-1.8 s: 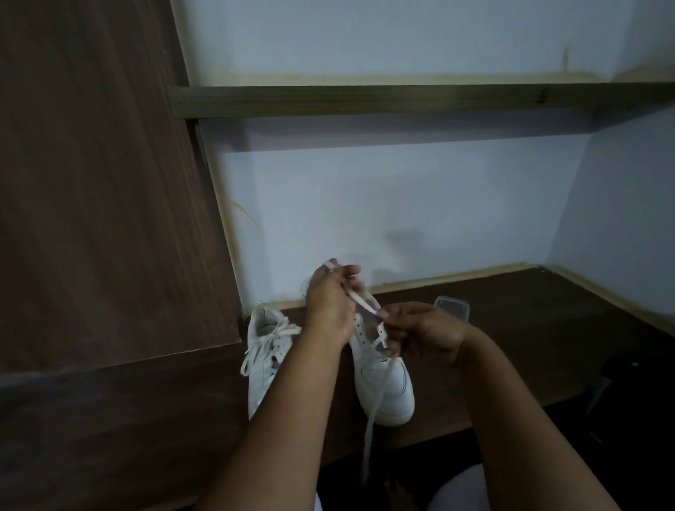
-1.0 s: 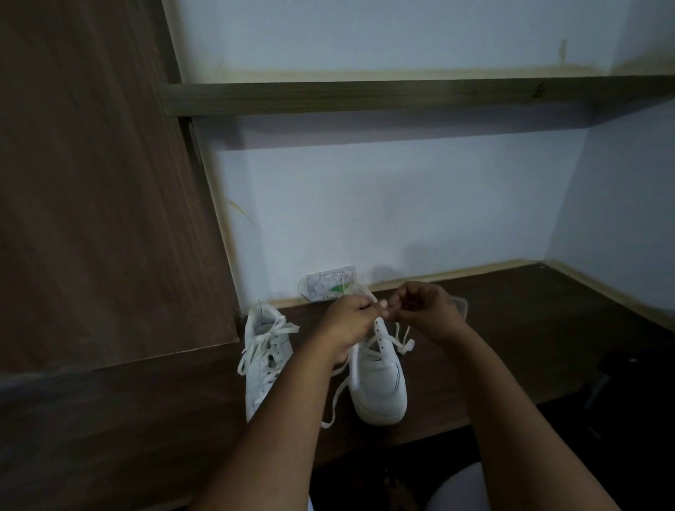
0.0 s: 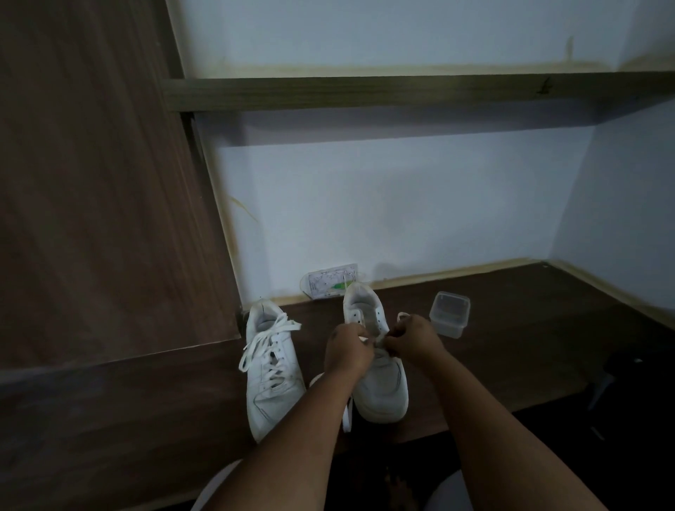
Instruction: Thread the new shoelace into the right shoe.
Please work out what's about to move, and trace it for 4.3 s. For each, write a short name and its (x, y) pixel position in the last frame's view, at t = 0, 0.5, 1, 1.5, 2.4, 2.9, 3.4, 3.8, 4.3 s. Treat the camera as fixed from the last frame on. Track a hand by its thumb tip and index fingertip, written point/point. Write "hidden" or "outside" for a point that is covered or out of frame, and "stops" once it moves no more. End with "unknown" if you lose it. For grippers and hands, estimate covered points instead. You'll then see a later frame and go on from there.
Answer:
white shoelace: (372, 340) (377, 346) (378, 345) (406, 338) (403, 347) (407, 338) (386, 339) (388, 307) (376, 286)
left hand: (369, 336)/(369, 338) (374, 339)/(375, 339) (381, 341)/(382, 340) (368, 321)/(368, 337) (369, 330)/(350, 327) (366, 329)/(351, 335) (371, 321)/(371, 297) (390, 308)/(394, 302) (340, 284)/(342, 290)
right hand: (383, 344)/(388, 349) (392, 344)/(391, 344) (390, 350)/(389, 343) (500, 310)/(497, 304) (398, 328)/(406, 327) (460, 329)/(462, 336) (391, 337)/(383, 319) (390, 298)/(384, 300) (487, 291)/(493, 283)

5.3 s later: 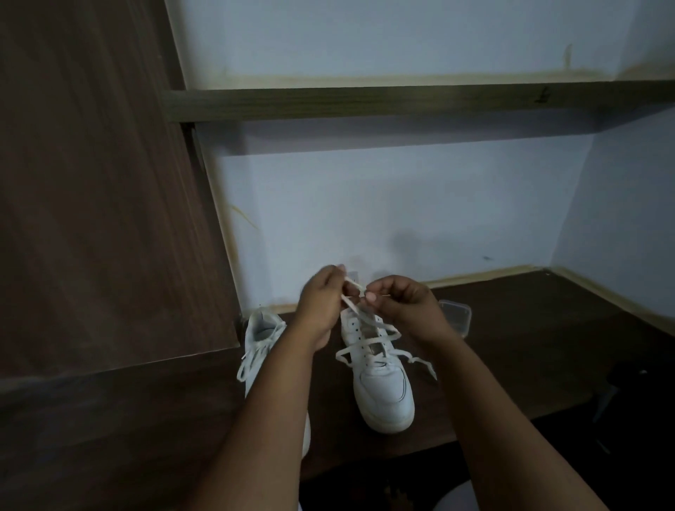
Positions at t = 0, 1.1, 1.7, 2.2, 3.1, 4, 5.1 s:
white shoelace: (364, 319) (384, 354) (388, 355) (373, 355) (387, 355) (410, 355) (403, 356)
white sneaker: (379, 369) (381, 371) (383, 371) (379, 369) (382, 367) (377, 369) (354, 379)
left hand: (343, 267)/(349, 283) (367, 334)/(371, 333) (375, 335)/(377, 327) (368, 339)/(365, 334) (366, 324)/(360, 314) (367, 338)/(352, 317) (346, 335)/(321, 319)
right hand: (369, 300)/(368, 293) (390, 349)/(388, 352) (389, 344)/(389, 351) (405, 337)/(403, 335) (387, 343)/(393, 342) (443, 310)/(446, 315) (401, 295)/(396, 312)

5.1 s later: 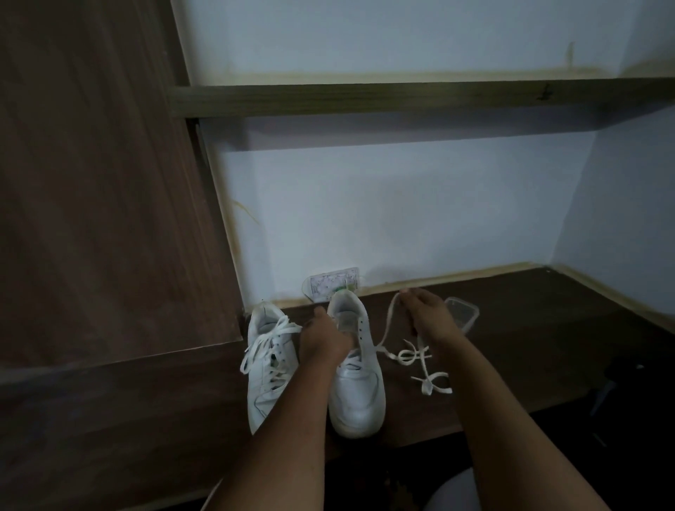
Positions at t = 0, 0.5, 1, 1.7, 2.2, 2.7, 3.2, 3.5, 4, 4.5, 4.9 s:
white shoelace: (404, 350) (381, 307) (384, 302) (426, 328) (382, 358) (356, 357) (349, 358) (350, 358) (327, 341) (340, 346) (329, 352)
left hand: (347, 329)/(323, 313) (337, 297)/(345, 312) (366, 290)/(370, 312) (423, 307)/(449, 328) (337, 332)/(324, 345) (340, 355)/(338, 352) (342, 349)/(341, 348) (338, 354)/(341, 350) (281, 298)/(281, 299) (330, 337)/(335, 346) (330, 336)/(311, 319)
right hand: (402, 290)/(397, 306) (422, 304)/(428, 323) (405, 305)/(410, 322) (499, 258)/(478, 232) (371, 313)/(383, 335) (353, 347)/(349, 348) (346, 349)/(345, 349) (351, 350)/(346, 357) (348, 335)/(345, 346) (343, 340)/(344, 345) (343, 340)/(346, 345)

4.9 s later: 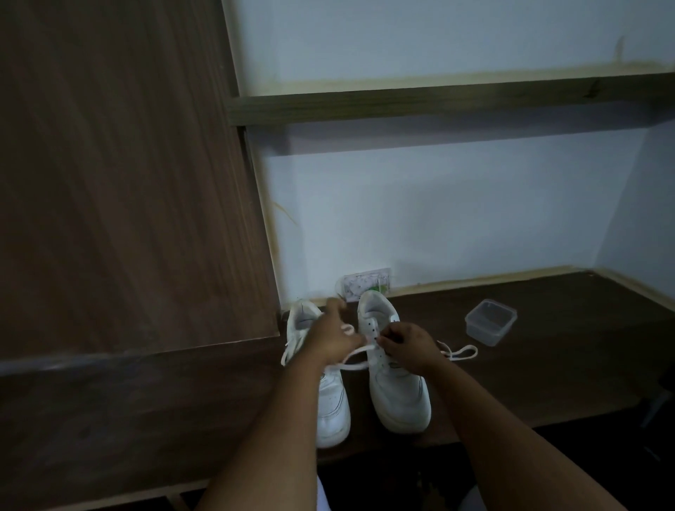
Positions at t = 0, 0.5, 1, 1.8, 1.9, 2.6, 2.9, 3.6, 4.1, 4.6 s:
white shoelace: (366, 349) (372, 348) (357, 341) (407, 353) (414, 357) (384, 318) (381, 315) (399, 342) (384, 352) (383, 351)
left hand: (368, 333)/(349, 316) (382, 350)/(374, 360) (304, 289)/(310, 296) (386, 337)/(361, 350) (384, 331)/(366, 358) (382, 300)/(386, 304) (320, 284)/(324, 281) (362, 350)/(359, 351) (364, 339)/(359, 341) (366, 332)/(359, 340)
right hand: (380, 338)/(382, 343) (380, 339)/(382, 346) (381, 339)/(378, 348) (448, 355)/(450, 356) (450, 334)/(452, 335) (382, 315)/(381, 322) (415, 330)/(416, 335) (414, 338)/(396, 325) (394, 339)/(390, 339) (385, 342)/(379, 343)

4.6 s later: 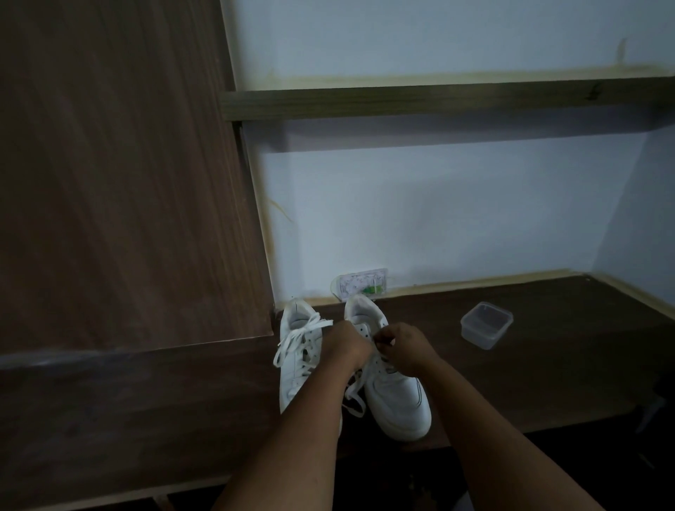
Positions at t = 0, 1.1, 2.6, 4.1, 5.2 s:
white shoelace: (377, 352) (396, 326) (371, 286) (422, 349) (424, 309)
left hand: (360, 333)/(353, 341) (374, 321)/(356, 332) (337, 257)/(338, 275) (367, 272)/(352, 276) (372, 306)/(374, 313)
right hand: (379, 344)/(373, 345) (460, 276)/(456, 283) (394, 306)/(396, 316) (438, 324)/(432, 325) (474, 283)/(467, 301)

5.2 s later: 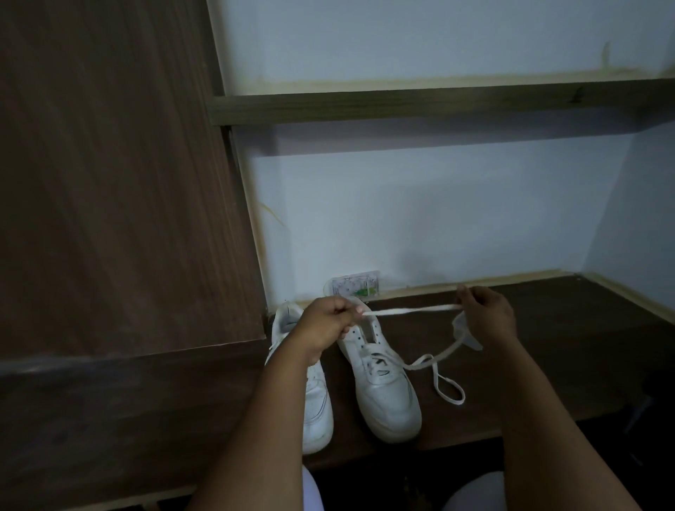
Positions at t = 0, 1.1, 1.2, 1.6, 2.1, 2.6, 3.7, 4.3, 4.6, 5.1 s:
white shoelace: (413, 311) (413, 366) (408, 367) (398, 361) (393, 353) (365, 321) (353, 316) (380, 353) (383, 352) (388, 338)
left hand: (362, 309)/(364, 316) (371, 324)/(374, 319) (366, 328)/(374, 321) (372, 343)/(373, 325) (371, 336)/(374, 325) (329, 297)/(341, 289) (290, 268)/(289, 263) (381, 346)/(371, 329) (372, 334)/(374, 338) (379, 351)/(376, 340)
right hand: (463, 285)/(456, 302) (396, 326)/(398, 333) (391, 338)/(395, 345) (392, 343)/(389, 344) (385, 328)/(388, 340) (381, 329)/(397, 346) (386, 330)/(391, 348) (389, 349)/(387, 350) (395, 349)/(394, 349) (398, 319)/(403, 331)

